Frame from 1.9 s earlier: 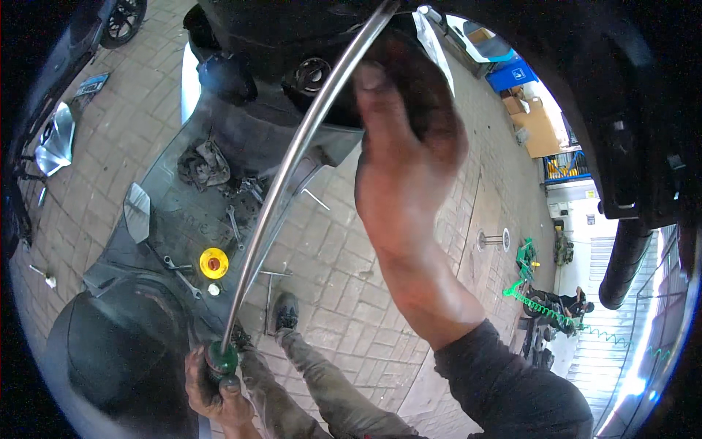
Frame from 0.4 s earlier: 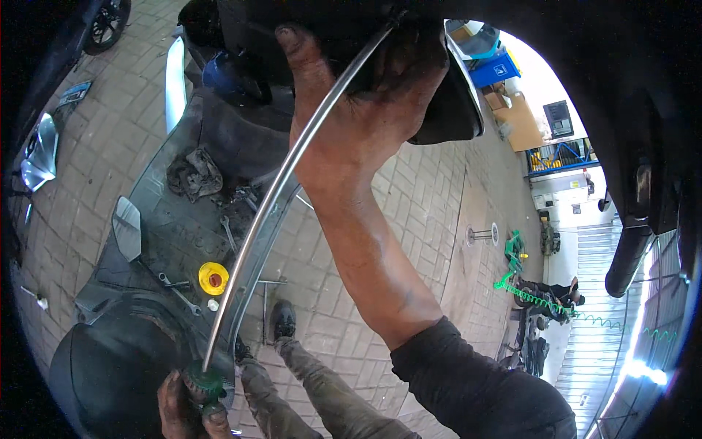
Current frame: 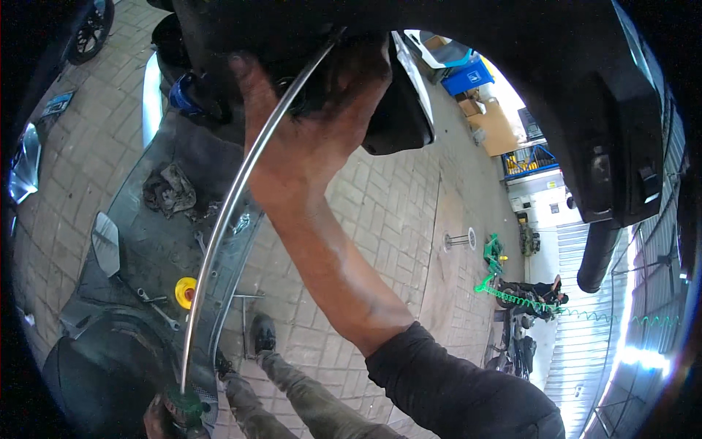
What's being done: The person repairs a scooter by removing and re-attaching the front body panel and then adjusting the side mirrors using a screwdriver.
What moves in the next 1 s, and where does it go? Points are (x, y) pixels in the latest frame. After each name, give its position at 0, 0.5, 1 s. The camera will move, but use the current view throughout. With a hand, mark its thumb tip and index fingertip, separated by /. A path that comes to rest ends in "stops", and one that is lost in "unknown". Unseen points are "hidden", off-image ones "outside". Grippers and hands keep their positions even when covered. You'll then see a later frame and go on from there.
long green-handled screwdriver: (214, 247) (215, 254) (220, 284)
left hand: (197, 429)/(166, 396) (200, 436)/(167, 404) outside/(171, 420)

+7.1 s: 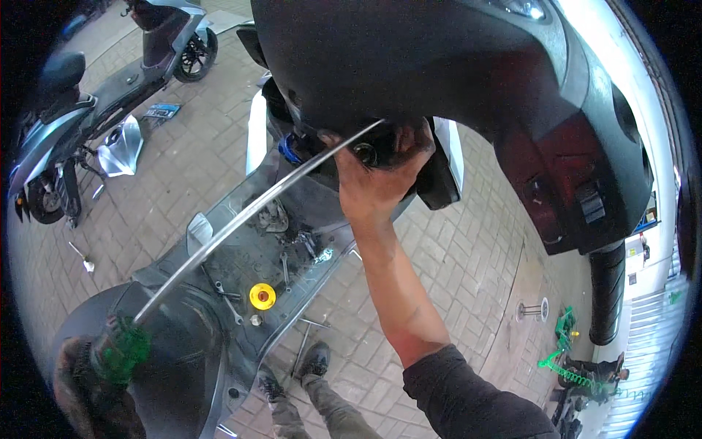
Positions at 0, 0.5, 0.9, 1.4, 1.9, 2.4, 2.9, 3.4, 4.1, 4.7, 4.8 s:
long green-handled screwdriver: (197, 259) (207, 274) (202, 278) (188, 242) (412, 383) (420, 404) (483, 298) (500, 205) (468, 148) (445, 144) (430, 136)
scooter handlebar with silver and black cowl: (439, 60) (439, 60) (439, 60) (439, 60) (439, 60) (439, 60) (439, 60) (439, 60) (439, 60) outside outside
small dark screw: hidden hidden hidden hidden hidden hidden hidden hidden (449, 57) (412, 66) (405, 63)
left hand: (50, 354)/(64, 328) (111, 361)/(102, 323) (125, 414)/(102, 359) (105, 388)/(79, 345) (369, 378)/(364, 374) (321, 234)/(313, 230) (453, 241)/(444, 235) (466, 118)/(464, 117) (469, 82)/(437, 71) (436, 71)/outside (415, 61)/outside
right hand: (328, 140)/(414, 115) (332, 133)/(414, 110) (332, 125)/(420, 98) (350, 135)/(427, 106) (400, 389)/(401, 391) (421, 420)/(425, 411) (515, 314)/(512, 295) (517, 192)/(504, 177) (487, 118)/(473, 100) (476, 109)/(464, 92) (470, 104)/(455, 88)

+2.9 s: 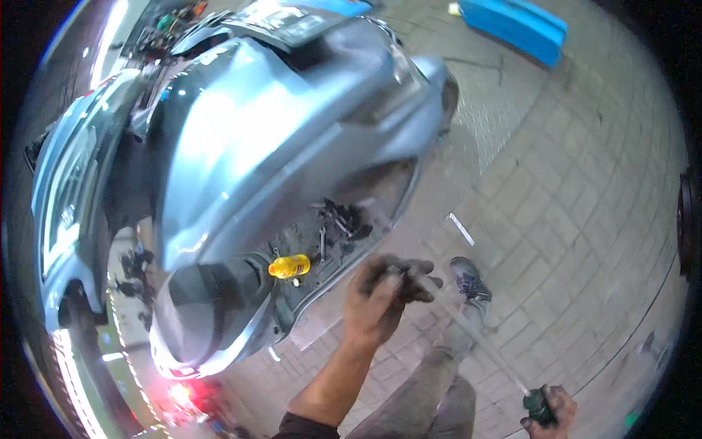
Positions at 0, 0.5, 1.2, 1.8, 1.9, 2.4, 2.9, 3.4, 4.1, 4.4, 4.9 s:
long green-handled screwdriver: (499, 362) (546, 214) (375, 98) (351, 105) (339, 98) (291, 31) (255, 38) (240, 29) (218, 21) (223, 40) (220, 17)
scooter handlebar with silver and black cowl: (82, 187) (82, 187) (82, 187) (87, 164) (89, 165) (86, 180) (92, 187) (94, 197) (105, 189) stops
small dark screw: hidden hidden (164, 75) (137, 159) (143, 148) (162, 72) (159, 67) hidden hidden hidden hidden
left hand: (392, 274)/(397, 256) (214, 118)/(232, 103) (138, 136)/(151, 128) (121, 181)/(84, 126) (123, 174)/(87, 125) (112, 191)/(92, 124) (112, 181)/(87, 125) (114, 184)/(90, 123) (148, 98)/(118, 100) (189, 71)/(195, 68) (195, 78)/(196, 76)
right hand: (521, 417)/(543, 385) (608, 180)/(576, 133) outside outside outside outside outside/(282, 0) outside outside outside/(246, 17) outside

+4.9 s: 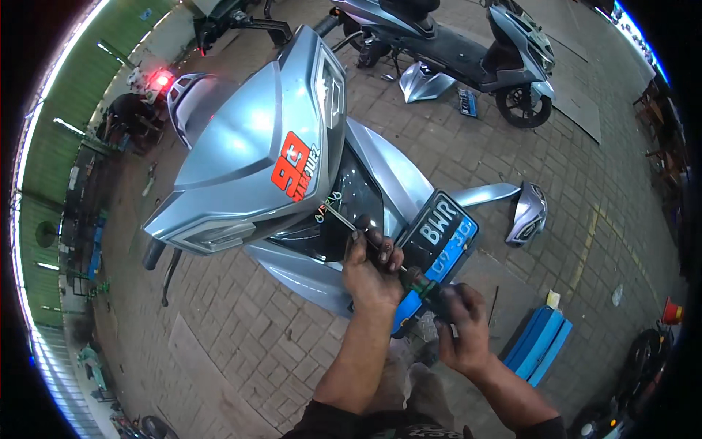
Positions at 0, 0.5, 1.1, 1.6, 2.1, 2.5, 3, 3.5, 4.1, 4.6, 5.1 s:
long green-handled screwdriver: (397, 267) (393, 268) (398, 263) (394, 261) (393, 261) (385, 264) (388, 262) (394, 262) (403, 264) (419, 250) (422, 254)
scooter handlebar with silver and black cowl: (258, 148) (258, 148) (258, 148) (258, 148) (258, 148) (258, 148) (258, 148) (258, 148) (258, 148) (276, 151) (271, 155)
left hand: (358, 230)/(365, 220) (360, 241)/(367, 233) (359, 235)/(369, 237) (368, 234)/(374, 232) (359, 231)/(371, 233) (351, 230)/(365, 237) (352, 228)/(365, 232) (349, 225)/(363, 230) (269, 277)/(267, 265) (188, 281)/(155, 232) (176, 287)/(157, 237)
right hand: (458, 313)/(470, 283) (451, 300)/(443, 289) (460, 297)/(460, 273) (436, 309)/(455, 270) (437, 318)/(454, 280) (430, 316)/(444, 279) (433, 310)/(444, 276) (451, 296)/(454, 280) (452, 294)/(444, 290) (460, 297)/(468, 269) (463, 295)/(471, 271)

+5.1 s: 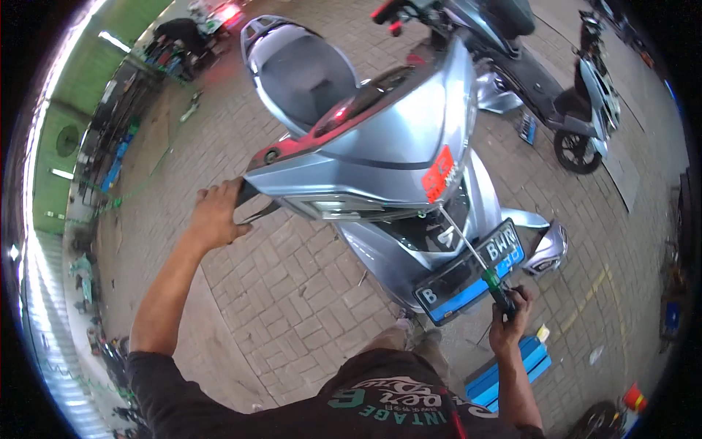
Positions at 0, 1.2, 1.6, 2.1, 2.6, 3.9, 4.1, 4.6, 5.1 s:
long green-handled screwdriver: (483, 264) (469, 258) (468, 256) (478, 252) (477, 253) (510, 277) (531, 300) (310, 409) (238, 349)
scooter handlebar with silver and black cowl: (389, 137) (360, 126) (368, 132) (376, 135) (373, 134) (379, 154) (369, 148) (364, 176) (341, 127)
left hand: (247, 233)/(237, 177) (236, 228)/(228, 180) (228, 225)/(222, 187) (237, 224)/(235, 181) (234, 218)/(229, 176) (264, 201)/(294, 230) (272, 200)/(299, 227) (277, 199)/(303, 230) (280, 174)/(296, 231)
right hand: (501, 306)/(515, 291) (488, 285)/(487, 272) (482, 298)/(492, 272) (495, 289)/(511, 264) (493, 288)/(503, 266) (507, 297)/(517, 294) (521, 319)/(534, 323) (291, 393)/(284, 390) (230, 329)/(228, 324)

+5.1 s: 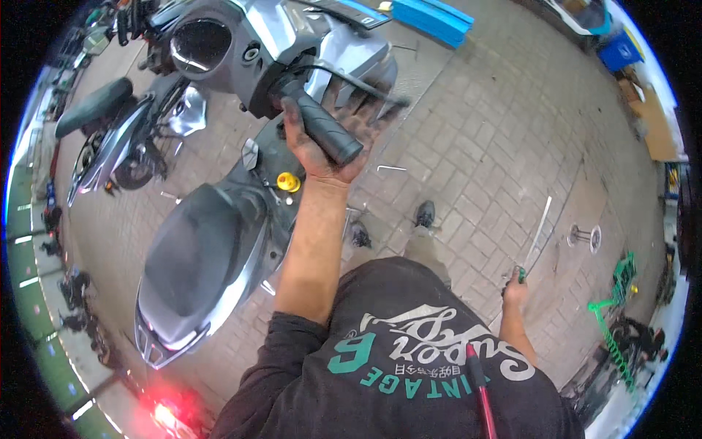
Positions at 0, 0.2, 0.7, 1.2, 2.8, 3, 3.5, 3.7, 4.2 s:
long green-handled screwdriver: (532, 248) (527, 260) (513, 287) (500, 266) (185, 208) (209, 215) (209, 217) (210, 212) (137, 87)
scooter handlebar with silver and black cowl: (230, 44) (255, 44) (252, 55) (220, 55) (239, 32) (249, 30) (266, 25) (281, 26) (277, 32)
left hand: (283, 98)/(349, 77) (341, 96)/(353, 113) (358, 78)/(371, 101) (318, 71)/(346, 68) (186, 191)/(198, 197) (205, 194)/(213, 205) (205, 197)/(216, 207) (212, 198)/(217, 213) (138, 68)/(148, 77)
right hand: (516, 267)/(511, 276) (509, 275)/(504, 283) (498, 301)/(496, 310) (485, 279)/(481, 287) (355, 100)/(400, 71) (365, 110)/(400, 90) (378, 101)/(404, 82) (387, 107)/(417, 77) (371, 109)/(392, 48)

